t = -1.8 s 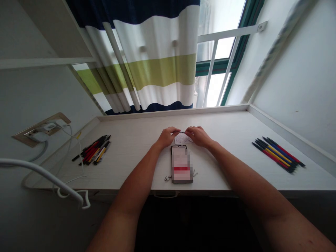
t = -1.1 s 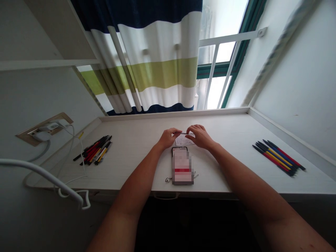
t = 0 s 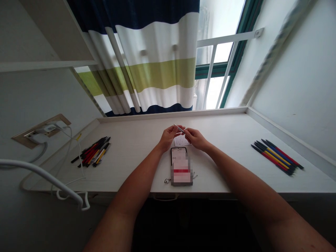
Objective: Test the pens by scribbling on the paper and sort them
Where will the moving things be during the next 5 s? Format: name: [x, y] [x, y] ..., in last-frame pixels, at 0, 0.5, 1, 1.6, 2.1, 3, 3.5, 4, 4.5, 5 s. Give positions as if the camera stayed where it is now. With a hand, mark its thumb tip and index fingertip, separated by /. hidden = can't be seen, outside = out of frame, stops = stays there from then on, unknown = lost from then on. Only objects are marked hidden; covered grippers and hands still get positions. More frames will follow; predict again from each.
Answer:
grey and white click pen: [181, 130] [190, 122] [209, 127] [205, 128] [209, 129] [270, 135] [203, 130] [209, 129] outside outside
left hand: [177, 125]/[182, 128] [178, 124]/[184, 126] [172, 135]/[174, 132] [174, 135]/[175, 135] [174, 133]/[176, 134] [199, 132]/[197, 129] [176, 137]/[175, 132] [180, 133]/[181, 128] [228, 137]/[227, 137] [267, 148]/[264, 149]
right hand: [183, 130]/[184, 137] [194, 122]/[189, 121] [221, 113]/[203, 124] [216, 117]/[196, 126] [220, 113]/[210, 127] [223, 122]/[228, 130] [190, 133]/[191, 138] [190, 130]/[195, 133] [285, 125]/[237, 135] outside/[285, 153]

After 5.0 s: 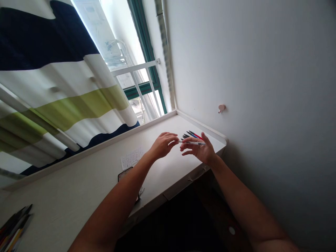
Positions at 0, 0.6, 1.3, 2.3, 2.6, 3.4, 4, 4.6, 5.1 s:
grey and white click pen: [192, 143] [187, 145] [171, 156] stops
grey and white click pen: hidden hidden hidden [92, 164] [122, 155] [120, 154] [129, 149] [140, 149] [142, 151]
left hand: [178, 142]/[179, 143] [183, 144]/[184, 143] [39, 226]/[44, 219] [79, 171]/[94, 168] [111, 147]/[119, 147] [110, 149]/[117, 148] [111, 152]/[115, 151] [119, 161]/[121, 159] [111, 160]/[112, 159]
right hand: [201, 130]/[183, 143] [192, 150]/[193, 153] [69, 210]/[68, 209] [96, 169]/[93, 170] [116, 155]/[122, 162] [116, 157]/[122, 158] [129, 150]/[129, 148] [141, 149]/[140, 149] [144, 141]/[147, 141]

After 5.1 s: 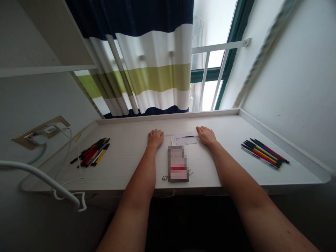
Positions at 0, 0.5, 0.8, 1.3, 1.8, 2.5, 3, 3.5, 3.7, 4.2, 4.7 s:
grey and white click pen: [190, 137] [190, 137] [188, 138] [192, 137] [193, 137] [199, 137] [200, 139] [197, 139] [196, 139] [189, 140] [182, 139]
left hand: [162, 132]/[161, 131] [173, 136]/[174, 134] [179, 141]/[179, 141] [177, 139]/[178, 139] [177, 139]/[177, 139] [177, 139]/[178, 139] [177, 139]/[177, 139] [177, 139]/[177, 139] [177, 139]/[178, 139] [177, 139]/[178, 139] [176, 136]/[177, 135]
right hand: [197, 128]/[196, 129] [191, 133]/[189, 132] [186, 137]/[184, 138] [184, 138]/[182, 140] [182, 138]/[180, 140] [191, 136]/[188, 134] [198, 139]/[196, 141] [196, 139]/[193, 140] [196, 139]/[192, 140] [190, 140]/[187, 140] [184, 138]/[181, 139]

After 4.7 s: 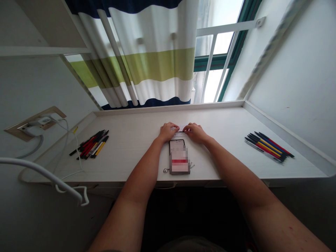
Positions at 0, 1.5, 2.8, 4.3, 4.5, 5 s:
grey and white click pen: [183, 132] [182, 129] [183, 125] [179, 122] [180, 122] [200, 113]
left hand: [177, 128]/[178, 128] [176, 129]/[178, 129] [182, 125]/[179, 122] [173, 114]/[175, 116] [172, 114]/[176, 115] [175, 124]/[177, 122]
right hand: [185, 131]/[182, 132] [186, 128]/[183, 129] [185, 126]/[185, 127] [178, 125]/[180, 129] [180, 123]/[179, 127] [208, 98]/[200, 108]

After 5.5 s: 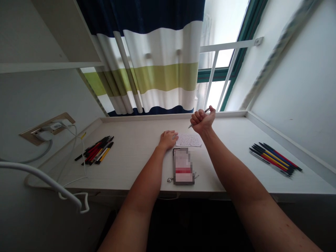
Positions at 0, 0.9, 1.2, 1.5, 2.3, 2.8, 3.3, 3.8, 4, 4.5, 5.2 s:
grey and white click pen: [199, 118] [194, 124] [200, 131] [201, 133] [203, 130] [195, 122] [129, 135] [171, 136] [227, 139] [261, 164] [259, 164]
left hand: [178, 137]/[179, 135] [179, 138]/[179, 136] [178, 138]/[178, 135] [178, 138]/[178, 135] [178, 138]/[177, 134] [171, 123]/[174, 123] [131, 132]/[134, 135] [171, 133]/[171, 135] [229, 133]/[227, 137] [260, 158]/[255, 161] [168, 136]/[168, 137]
right hand: [205, 103]/[195, 116] [201, 110]/[195, 121] [193, 126]/[195, 132] [191, 131]/[193, 136] [197, 128]/[199, 126] [194, 117]/[201, 114] [146, 150]/[147, 144] [201, 147]/[201, 145] [228, 143]/[227, 141] [258, 165]/[253, 165] [175, 141]/[174, 138]

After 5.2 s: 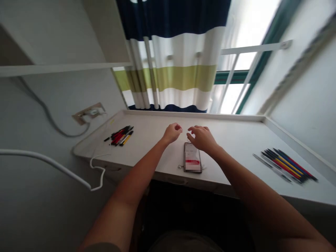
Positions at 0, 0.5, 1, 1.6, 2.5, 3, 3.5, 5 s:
yellow and black pen: [127, 139] [124, 138] [142, 132] [204, 130] [200, 130] [202, 128] [202, 130] [209, 137]
black pen grip section: hidden hidden [140, 130] [199, 123] [195, 124] [197, 125] [194, 124] [185, 134]
left hand: [181, 130]/[181, 131] [121, 145]/[122, 145] [127, 139]/[128, 139] [201, 120]/[203, 122] [198, 121]/[199, 124] [200, 123]/[200, 125] [196, 122]/[197, 125] [180, 126]/[179, 126]
right hand: [187, 135]/[187, 133] [122, 142]/[126, 142] [143, 135]/[141, 133] [205, 127]/[202, 135] [199, 129]/[202, 131] [200, 129]/[201, 132] [201, 129]/[201, 130] [217, 130]/[214, 131]

